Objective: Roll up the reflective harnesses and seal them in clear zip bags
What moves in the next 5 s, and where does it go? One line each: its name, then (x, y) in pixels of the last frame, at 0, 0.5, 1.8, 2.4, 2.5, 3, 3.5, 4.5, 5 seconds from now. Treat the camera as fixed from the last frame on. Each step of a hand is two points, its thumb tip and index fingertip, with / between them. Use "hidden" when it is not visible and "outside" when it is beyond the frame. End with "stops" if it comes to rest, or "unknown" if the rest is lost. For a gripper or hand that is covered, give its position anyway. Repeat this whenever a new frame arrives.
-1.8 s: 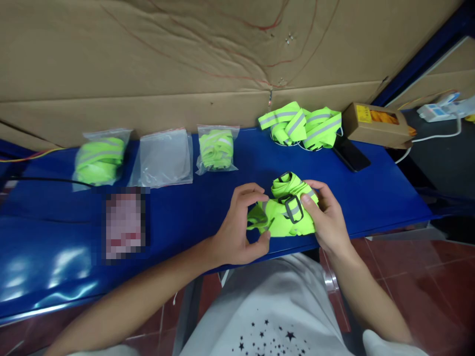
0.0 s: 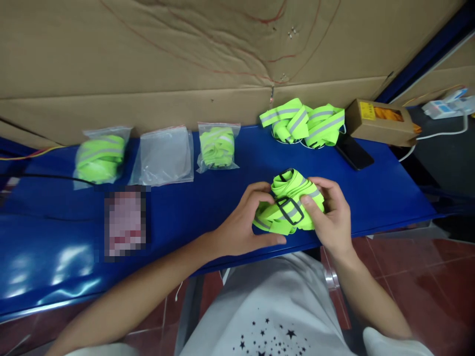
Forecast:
neon yellow reflective harness: (290, 204) (282, 216) (263, 207) (265, 208) (265, 209) (268, 204) (263, 197) (286, 216) (285, 217)
clear zip bag: (165, 155) (165, 155) (165, 155) (165, 155) (165, 155) (165, 155) (165, 155) (170, 161) (172, 164)
left hand: (285, 245)/(277, 203) (289, 255)/(283, 195) (273, 204)/(262, 190) (277, 212)/(263, 190) (275, 208)/(262, 190) (269, 200)/(268, 185) (259, 207)/(255, 187) unknown
right hand: (300, 198)/(308, 183) (294, 198)/(290, 193) (272, 226)/(266, 219) (258, 240)/(259, 219) (255, 236)/(259, 214) (267, 214)/(265, 201) (262, 207)/(277, 182) (289, 203)/(292, 192) (287, 203)/(289, 192)

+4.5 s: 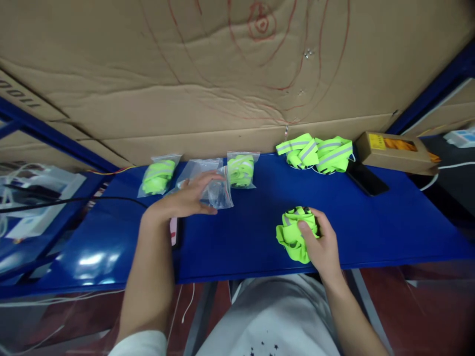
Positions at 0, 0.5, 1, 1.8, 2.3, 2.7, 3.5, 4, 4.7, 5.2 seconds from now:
neon yellow reflective harness: (296, 233) (295, 234) (292, 247) (291, 263) (290, 261) (289, 260) (288, 260) (287, 265) (278, 265) (284, 264)
clear zip bag: (206, 179) (207, 182) (245, 208) (253, 216) (254, 215) (255, 213) (248, 215) (251, 216) (250, 211) (245, 213)
right hand: (299, 220)/(302, 212) (297, 221)/(300, 211) (288, 241)/(289, 223) (284, 247)/(282, 234) (282, 245)/(279, 233) (285, 248)/(283, 232) (282, 245)/(279, 232) (278, 252)/(274, 236) (267, 252)/(266, 240) (272, 252)/(267, 235)

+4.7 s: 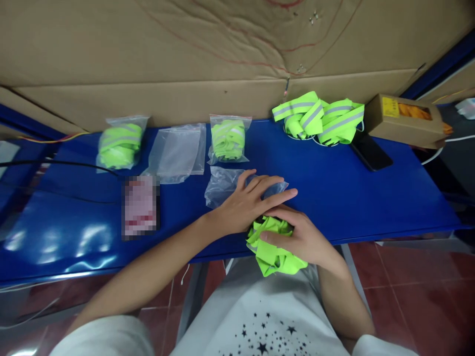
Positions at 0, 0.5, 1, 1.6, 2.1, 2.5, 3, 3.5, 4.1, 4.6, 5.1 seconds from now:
neon yellow reflective harness: (274, 247) (280, 246) (301, 228) (285, 222) (281, 217) (276, 221) (273, 222) (272, 213) (267, 209) (248, 200) (213, 192)
clear zip bag: (241, 191) (236, 192) (241, 196) (239, 203) (238, 200) (235, 202) (234, 203) (231, 199) (232, 196) (229, 191) (223, 194)
left hand: (264, 205)/(294, 193) (260, 215)/(281, 179) (270, 224)/(288, 184) (273, 233)/(290, 189) (271, 233)/(291, 189) (269, 225)/(290, 189) (269, 229)/(289, 185) (266, 218)/(290, 187) (267, 216)/(287, 183) (262, 204)/(289, 184) (263, 201)/(292, 188)
right hand: (261, 235)/(259, 222) (267, 234)/(261, 216) (296, 210)/(292, 195) (277, 203)/(286, 195) (276, 215)/(285, 191) (271, 214)/(270, 202) (271, 213)/(271, 206) (269, 214)/(268, 196) (269, 218)/(268, 201) (265, 206)/(259, 206) (234, 251)/(241, 219)

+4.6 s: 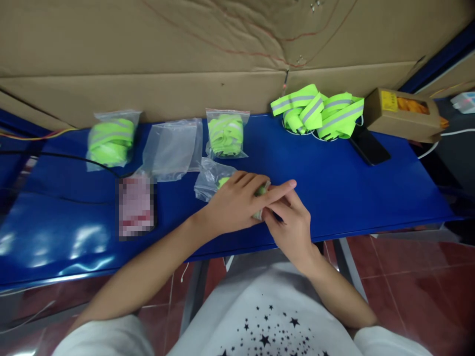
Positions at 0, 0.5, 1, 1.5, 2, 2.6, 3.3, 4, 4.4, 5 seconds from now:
neon yellow reflective harness: (249, 196) (213, 189) (214, 188) (221, 184) (255, 248) (260, 233) (252, 243) (253, 238) (253, 233) (256, 239)
clear zip bag: (229, 188) (223, 191) (225, 191) (229, 187) (257, 243) (262, 227) (254, 235) (256, 229) (255, 226) (258, 232)
left hand: (262, 200)/(290, 179) (263, 197)/(293, 183) (264, 202)/(294, 185) (266, 204)/(302, 196) (281, 230)/(282, 185) (276, 193)/(272, 188) (282, 213)/(276, 186) (280, 205)/(271, 186) (277, 195)/(268, 181) (281, 201)/(276, 188)
right hand: (266, 202)/(259, 202) (236, 248)/(241, 215) (261, 211)/(259, 213) (238, 247)/(238, 220) (289, 233)/(275, 237) (290, 213)/(293, 212) (279, 219)/(276, 220) (289, 213)/(292, 219) stops

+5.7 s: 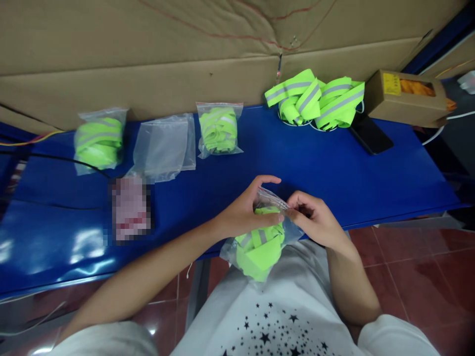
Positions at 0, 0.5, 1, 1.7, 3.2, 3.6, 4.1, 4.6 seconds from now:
neon yellow reflective harness: (260, 247) (266, 251) (271, 248) (272, 249) (273, 250) (273, 252) stops
clear zip bag: (261, 238) (267, 243) (271, 242) (273, 243) (274, 245) (273, 247) stops
left hand: (288, 220)/(281, 184) (289, 220)/(286, 215) (291, 229)/(287, 218) (289, 215)/(284, 220) (277, 202)/(278, 204) (280, 204)/(280, 207) (281, 206)/(282, 210) (278, 204)/(281, 209)

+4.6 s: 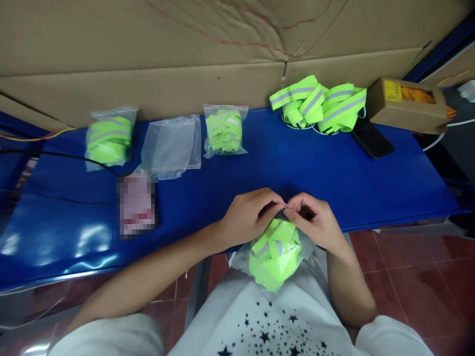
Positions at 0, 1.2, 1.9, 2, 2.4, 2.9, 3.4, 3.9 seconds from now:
neon yellow reflective harness: (275, 253) (264, 218) (252, 186) (241, 174) (221, 122) (216, 119) (214, 115) (214, 115)
clear zip bag: (275, 248) (265, 212) (253, 180) (241, 170) (221, 122) (216, 119) (214, 115) (214, 115)
neon yellow reflective harness: (300, 101) (300, 101) (300, 101) (300, 101) (300, 101) (301, 101) (300, 100) (296, 112)
left hand: (280, 204)/(283, 208) (259, 170)/(260, 175) (225, 138)/(229, 144) (203, 128)/(212, 130) (213, 130)/(203, 117) (239, 153)/(220, 122) (253, 170)/(259, 159) (264, 179)/(255, 144)
right hand: (285, 211)/(288, 213) (297, 200)/(300, 209) (258, 212)/(277, 169) (251, 193)/(265, 152) (226, 114)/(235, 98) (276, 104)/(285, 79) (286, 111)/(283, 84) (303, 105)/(308, 83)

